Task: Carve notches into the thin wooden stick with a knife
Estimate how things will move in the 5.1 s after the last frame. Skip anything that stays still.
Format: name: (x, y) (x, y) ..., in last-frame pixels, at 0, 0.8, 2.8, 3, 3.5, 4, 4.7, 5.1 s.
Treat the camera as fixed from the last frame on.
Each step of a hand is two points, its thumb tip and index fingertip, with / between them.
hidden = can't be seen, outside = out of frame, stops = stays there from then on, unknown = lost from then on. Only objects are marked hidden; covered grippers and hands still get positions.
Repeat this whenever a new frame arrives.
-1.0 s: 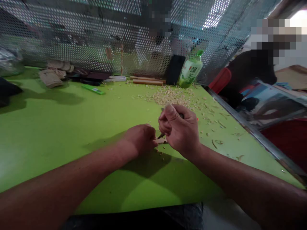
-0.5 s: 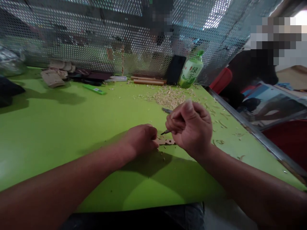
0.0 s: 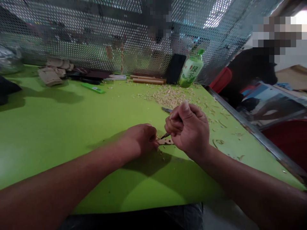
thin notched wooden stick: (164, 142) (162, 142) (160, 140) (162, 139) (160, 133) (154, 99) (147, 94) (142, 99)
dark slim carving knife: (173, 130) (173, 127) (169, 134) (173, 127) (196, 117) (190, 114) (179, 114) (174, 111)
left hand: (154, 144)/(150, 144) (154, 144)/(151, 144) (157, 143)/(153, 144) (158, 142)/(152, 142) (150, 135)/(147, 136) (149, 112)/(141, 112) (147, 110)/(144, 104) (145, 104)/(147, 101)
right hand: (185, 100)/(177, 119) (178, 101)/(171, 119) (163, 116)/(164, 131) (178, 104)/(174, 120) (212, 92)/(198, 106) (200, 89)/(192, 97) (171, 99)/(172, 107) (162, 108)/(164, 110)

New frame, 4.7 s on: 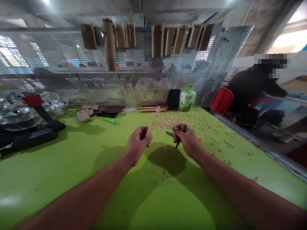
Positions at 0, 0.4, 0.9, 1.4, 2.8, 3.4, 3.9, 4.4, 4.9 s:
thin notched wooden stick: (152, 124) (149, 128) (149, 129) (150, 127) (148, 123) (165, 154) (163, 156) stops
dark slim carving knife: (180, 137) (177, 135) (171, 140) (169, 149) (168, 147) (177, 143) (176, 149) (173, 152) (172, 154)
left hand: (153, 136)/(150, 131) (151, 132)/(152, 129) (149, 132)/(152, 129) (151, 133)/(152, 129) (147, 132)/(148, 129) (161, 158)/(159, 160) (160, 157)/(156, 161) stops
right hand: (172, 126)/(175, 132) (166, 133)/(169, 135) (165, 142)/(163, 139) (168, 135)/(167, 133) (166, 147)/(159, 139) (181, 132)/(177, 129) (180, 132)/(176, 149) (177, 136)/(173, 151) (168, 140)/(170, 154)

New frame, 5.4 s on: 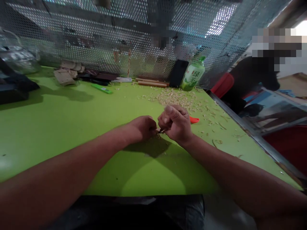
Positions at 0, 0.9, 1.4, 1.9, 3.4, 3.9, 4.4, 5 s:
right hand: (167, 106)/(170, 122) (182, 107)/(176, 125) (182, 109)/(175, 126) (171, 118)/(170, 130) (180, 113)/(174, 128) (182, 112)/(177, 129) (183, 110)/(177, 127) (177, 114)/(173, 129)

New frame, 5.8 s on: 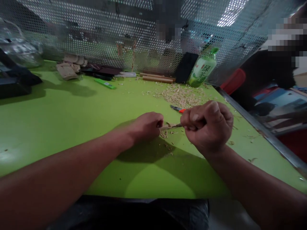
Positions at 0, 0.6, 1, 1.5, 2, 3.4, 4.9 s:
thin notched wooden stick: (163, 128) (164, 126) (165, 116) (180, 141) (151, 105) (169, 134) hidden
dark slim carving knife: (193, 122) (203, 121) (216, 107) (230, 98) (225, 99) (203, 124) (188, 132)
left hand: (157, 129)/(158, 131) (162, 131)/(155, 129) (157, 120)/(152, 122) (166, 143)/(164, 140) (146, 108)/(145, 111) (166, 136)/(162, 132) unknown
right hand: (213, 103)/(200, 122) (219, 102)/(205, 120) (235, 83)/(222, 93) (263, 67)/(248, 81) (246, 69)/(236, 82) (231, 87)/(207, 104) (187, 112)/(186, 128)

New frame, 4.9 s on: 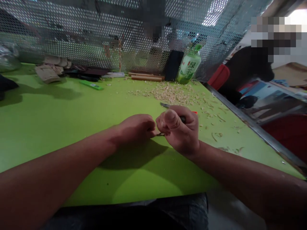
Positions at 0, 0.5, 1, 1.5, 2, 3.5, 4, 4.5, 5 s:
dark slim carving knife: (171, 127) (172, 122) (172, 126) (178, 129) (176, 124) (173, 122) (173, 125) (172, 124) (172, 127)
right hand: (168, 106)/(171, 124) (172, 104)/(172, 122) (174, 105)/(172, 123) (183, 107)/(178, 126) (189, 93)/(181, 116) (173, 103)/(174, 121) (174, 106)/(175, 123) (174, 103)/(176, 121) (181, 103)/(177, 123)

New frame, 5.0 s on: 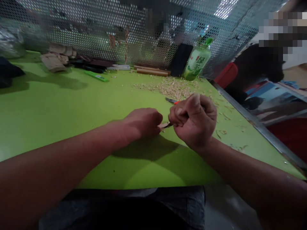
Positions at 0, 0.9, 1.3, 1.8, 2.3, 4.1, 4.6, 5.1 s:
dark slim carving knife: (181, 119) (181, 118) (181, 118) (181, 118) (181, 118) (178, 120) (190, 119) (184, 116)
right hand: (194, 95)/(186, 116) (200, 87)/(189, 114) (201, 86)/(187, 114) (201, 88)/(188, 114) (197, 91)/(187, 117) (182, 106)/(179, 126) (211, 101)/(194, 126) (204, 88)/(190, 112)

